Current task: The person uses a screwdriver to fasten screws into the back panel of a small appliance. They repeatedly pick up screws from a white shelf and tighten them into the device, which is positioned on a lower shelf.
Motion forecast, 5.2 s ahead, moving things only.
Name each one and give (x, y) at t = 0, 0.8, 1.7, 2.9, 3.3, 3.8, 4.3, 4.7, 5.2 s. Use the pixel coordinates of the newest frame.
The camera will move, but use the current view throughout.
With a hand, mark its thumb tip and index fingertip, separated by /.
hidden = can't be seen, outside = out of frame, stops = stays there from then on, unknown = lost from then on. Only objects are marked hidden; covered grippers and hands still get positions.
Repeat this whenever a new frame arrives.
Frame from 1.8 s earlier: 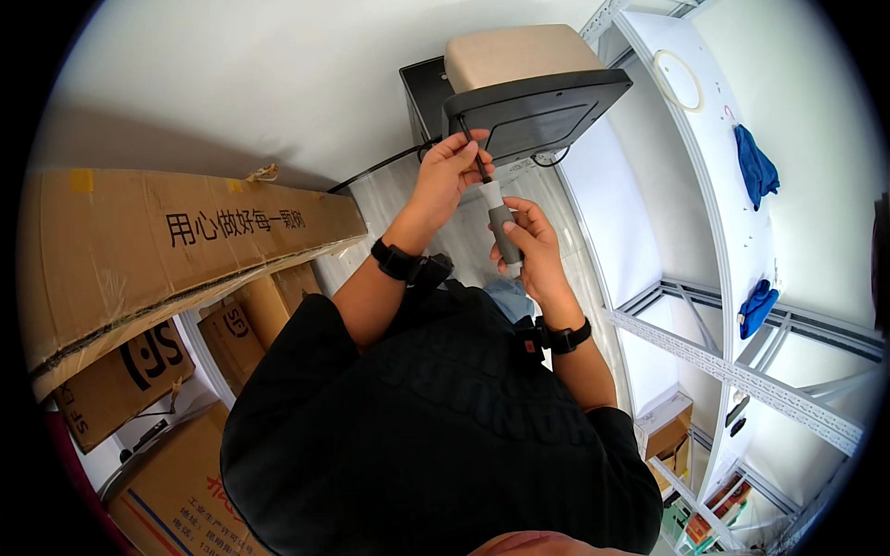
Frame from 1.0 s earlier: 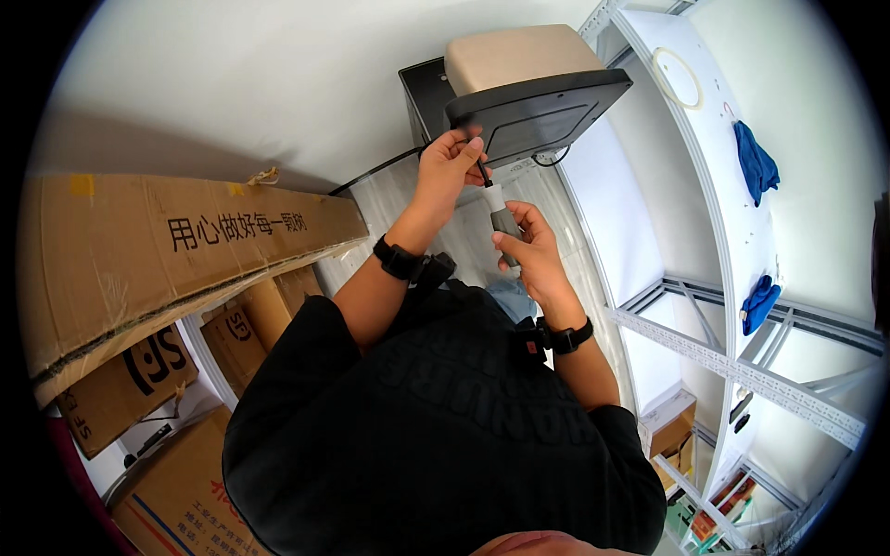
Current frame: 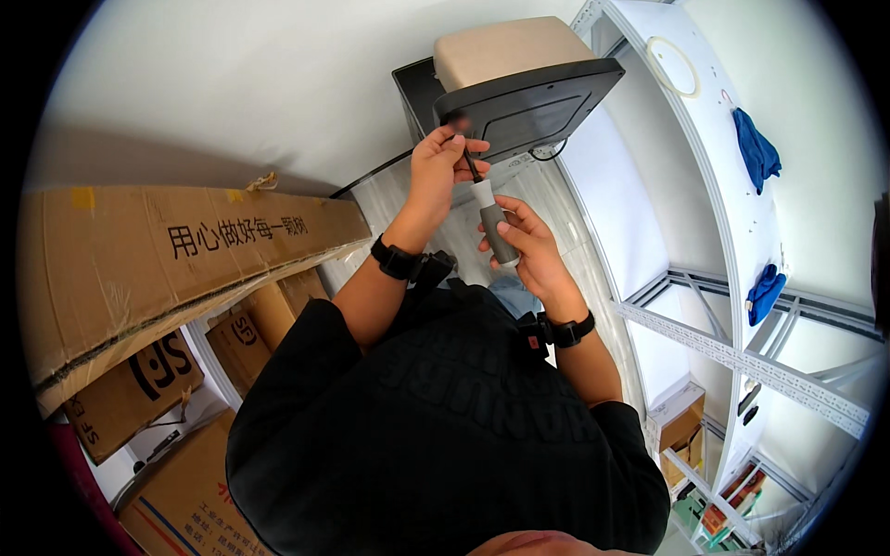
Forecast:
gray-handled screwdriver: (484, 195) (514, 214) (703, 275) (734, 231) (702, 189) (533, 209) (480, 228) (474, 223) (473, 217)
small screw: hidden (463, 134) hidden (732, 169) (733, 159) (733, 159) hidden hidden hidden
left hand: (458, 134)/(468, 125) (456, 139)/(474, 131) (716, 191)/(714, 192) (727, 168)/(732, 165) (680, 144)/(675, 138) (487, 172)/(496, 166) (442, 183)/(450, 175) (440, 175)/(450, 173) (439, 170)/(449, 170)
right hand: (501, 224)/(492, 201) (532, 244)/(524, 218) (707, 295)/(702, 282) (737, 246)/(731, 237) (712, 207)/(700, 197) (568, 229)/(548, 219) (506, 247)/(493, 238) (498, 243)/(486, 234) (498, 237)/(484, 230)

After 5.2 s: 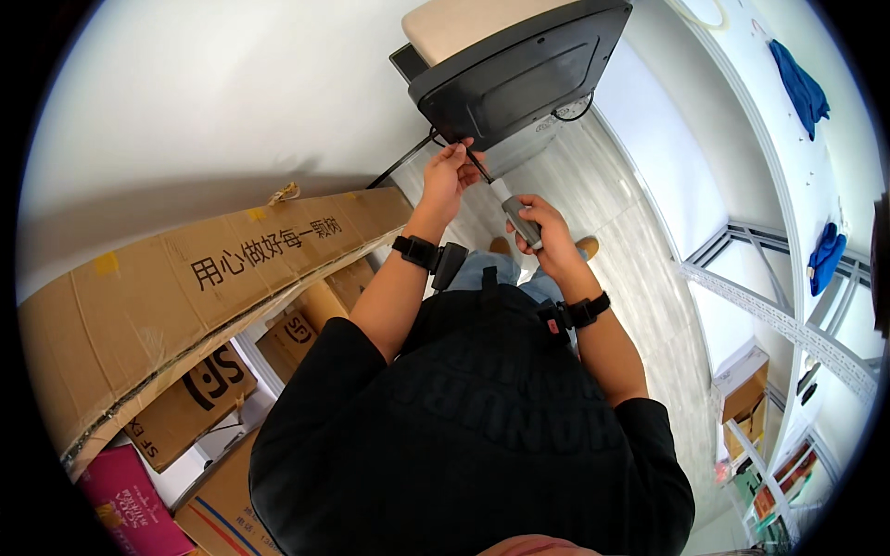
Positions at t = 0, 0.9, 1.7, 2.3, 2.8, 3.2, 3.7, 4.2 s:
gray-handled screwdriver: (499, 189) (490, 191) (492, 190) (492, 192) (492, 193) (513, 205) (668, 229) (756, 226)
small screw: hidden hidden hidden hidden hidden (472, 153) (672, 165) hidden
left hand: (459, 145)/(470, 143) (469, 148)/(469, 141) (469, 150)/(467, 142) (469, 150)/(467, 143) (463, 154)/(465, 142) (466, 153)/(477, 146) (649, 155)/(654, 159) (763, 132)/(758, 132)
right hand: (525, 209)/(512, 202) (505, 215)/(499, 201) (509, 218)/(502, 205) (508, 214)/(500, 205) (502, 225)/(505, 203) (528, 233)/(528, 213) (673, 251)/(669, 241) (760, 245)/(755, 235)

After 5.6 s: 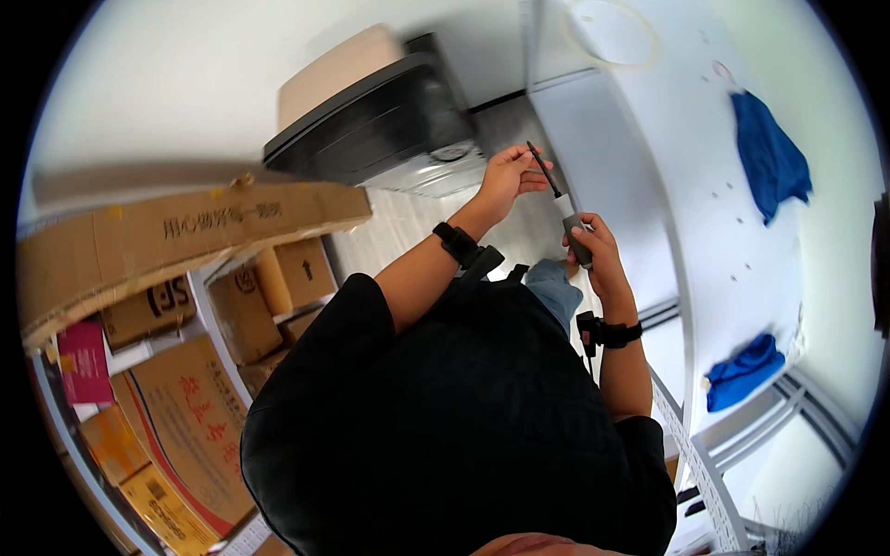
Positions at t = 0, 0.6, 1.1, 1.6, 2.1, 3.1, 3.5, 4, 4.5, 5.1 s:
gray-handled screwdriver: (565, 206) (380, 229) stops
left hand: (525, 151)/(539, 152) (363, 197)/(369, 191) (364, 191)/(369, 189) (367, 192)/(370, 189) (369, 193)/(372, 193) (374, 200)/(376, 200) (374, 199)/(376, 197) (373, 193)/(373, 190) stops
right hand: (575, 228)/(570, 222) (386, 240)/(388, 239) (381, 238)/(380, 237) (379, 240)/(386, 233) stops

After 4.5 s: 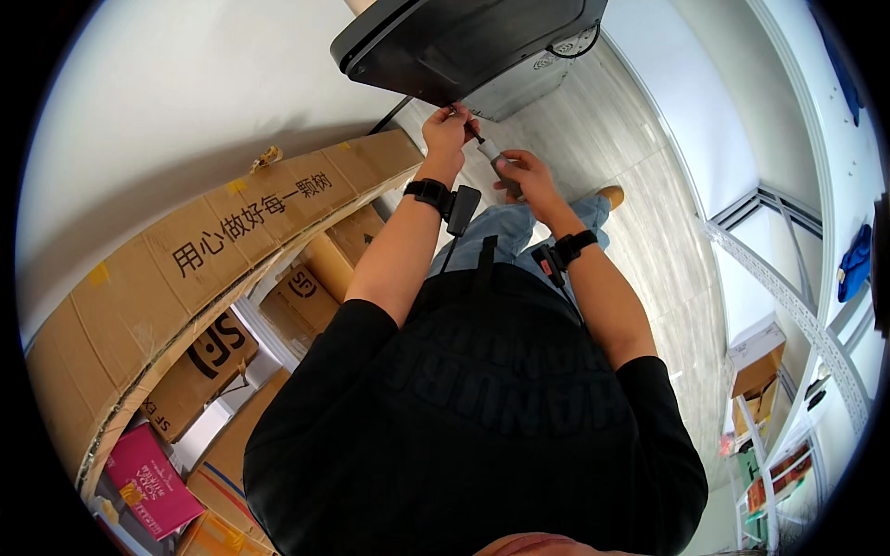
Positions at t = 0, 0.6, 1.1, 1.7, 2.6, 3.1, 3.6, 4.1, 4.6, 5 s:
gray-handled screwdriver: (488, 149) (489, 152) (507, 161) (736, 208) (812, 203) (815, 188) (810, 183) (677, 145) (594, 129) (619, 101)
small screw: hidden hidden (467, 115) (737, 140) hidden hidden (827, 104) (827, 104) hidden hidden
left hand: (464, 109)/(463, 106) (462, 110)/(461, 107) (466, 112)/(472, 109) (727, 130)/(728, 134) (811, 97)/(816, 101) (812, 105)/(815, 105) (808, 96)/(816, 85) (638, 101)/(641, 99) (567, 102)/(570, 102) (590, 70)/(595, 71)
right hand: (502, 163)/(501, 154) (501, 168)/(499, 157) (524, 176)/(519, 167) (745, 232)/(733, 216) (814, 227)/(806, 210) (819, 209)/(810, 195) (817, 203)/(806, 187) (695, 175)/(684, 157) (606, 144)/(604, 134) (629, 123)/(629, 107)

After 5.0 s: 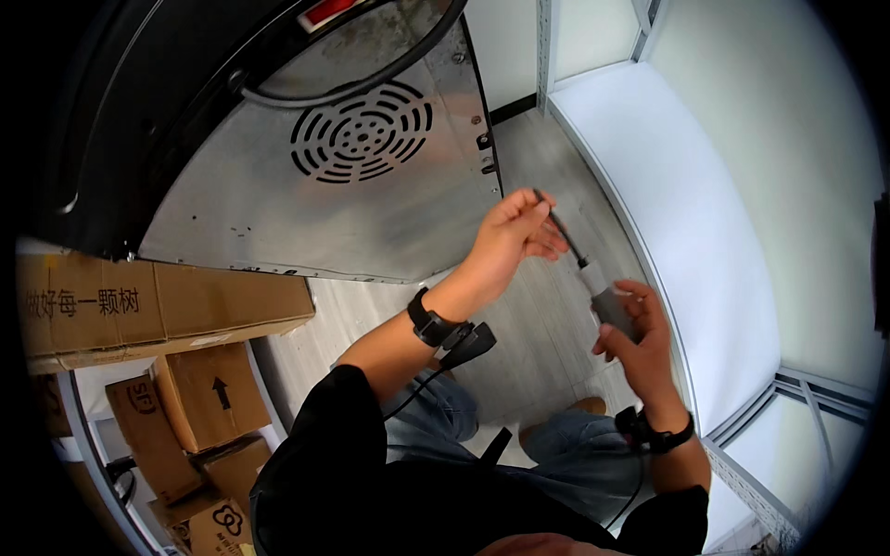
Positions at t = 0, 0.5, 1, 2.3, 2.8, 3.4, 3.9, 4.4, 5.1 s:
gray-handled screwdriver: (592, 277) (594, 217) (580, 209) (570, 212) (554, 217) (549, 221) (537, 221) stops
left hand: (537, 203)/(549, 205) (511, 115)/(528, 87) (500, 103)/(508, 75) (505, 114)/(524, 90) (544, 189)/(580, 160) (543, 218)/(562, 162) (552, 218)/(557, 171) (534, 219)/(543, 152) (540, 219)/(547, 156)
right hand: (604, 330)/(612, 290) (615, 303)/(650, 265) (597, 305)/(637, 272) (586, 304)/(611, 278) (563, 293)/(582, 274) (595, 292)/(583, 247) (523, 292)/(566, 240) (534, 286)/(558, 239) (532, 282)/(553, 232)

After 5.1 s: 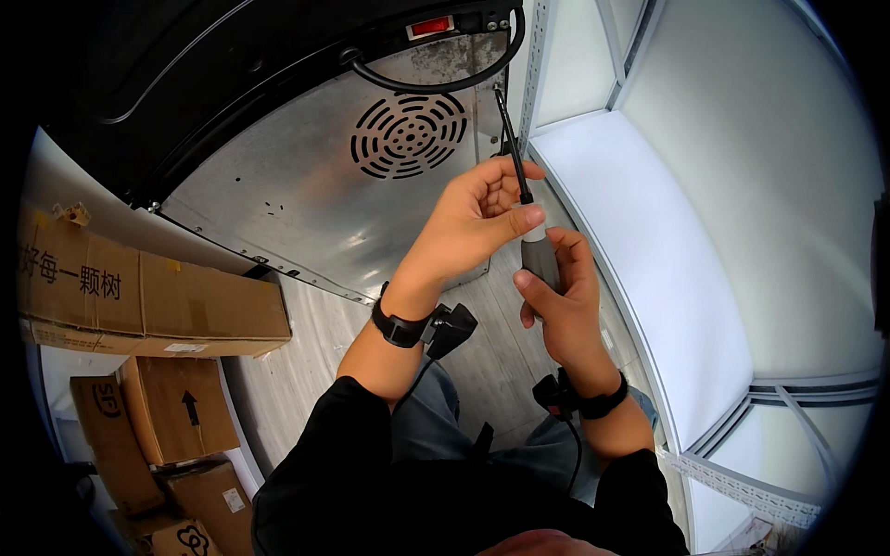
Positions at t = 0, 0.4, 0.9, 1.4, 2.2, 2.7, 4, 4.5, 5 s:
gray-handled screwdriver: (531, 221) (527, 222) (527, 222) (532, 225) (547, 244) (551, 241) (722, 307) (719, 337) (718, 339)
small screw: (496, 86) (496, 86) (496, 86) (499, 97) (511, 129) (509, 131) hidden hidden hidden
left hand: (534, 212)/(538, 168) (530, 209)/(541, 164) (528, 204)/(540, 161) (548, 215)/(538, 147) (490, 125)/(513, 130) (496, 116)/(512, 131) (694, 281)/(696, 285) (705, 300)/(706, 301) (702, 300)/(707, 303)
right hand: (524, 271)/(540, 233) (527, 275)/(535, 233) (547, 267)/(535, 234) (527, 283)/(541, 239) (556, 287)/(559, 253) (560, 285)/(563, 254) (720, 322)/(712, 318) (715, 347)/(712, 349) (714, 349)/(711, 352)

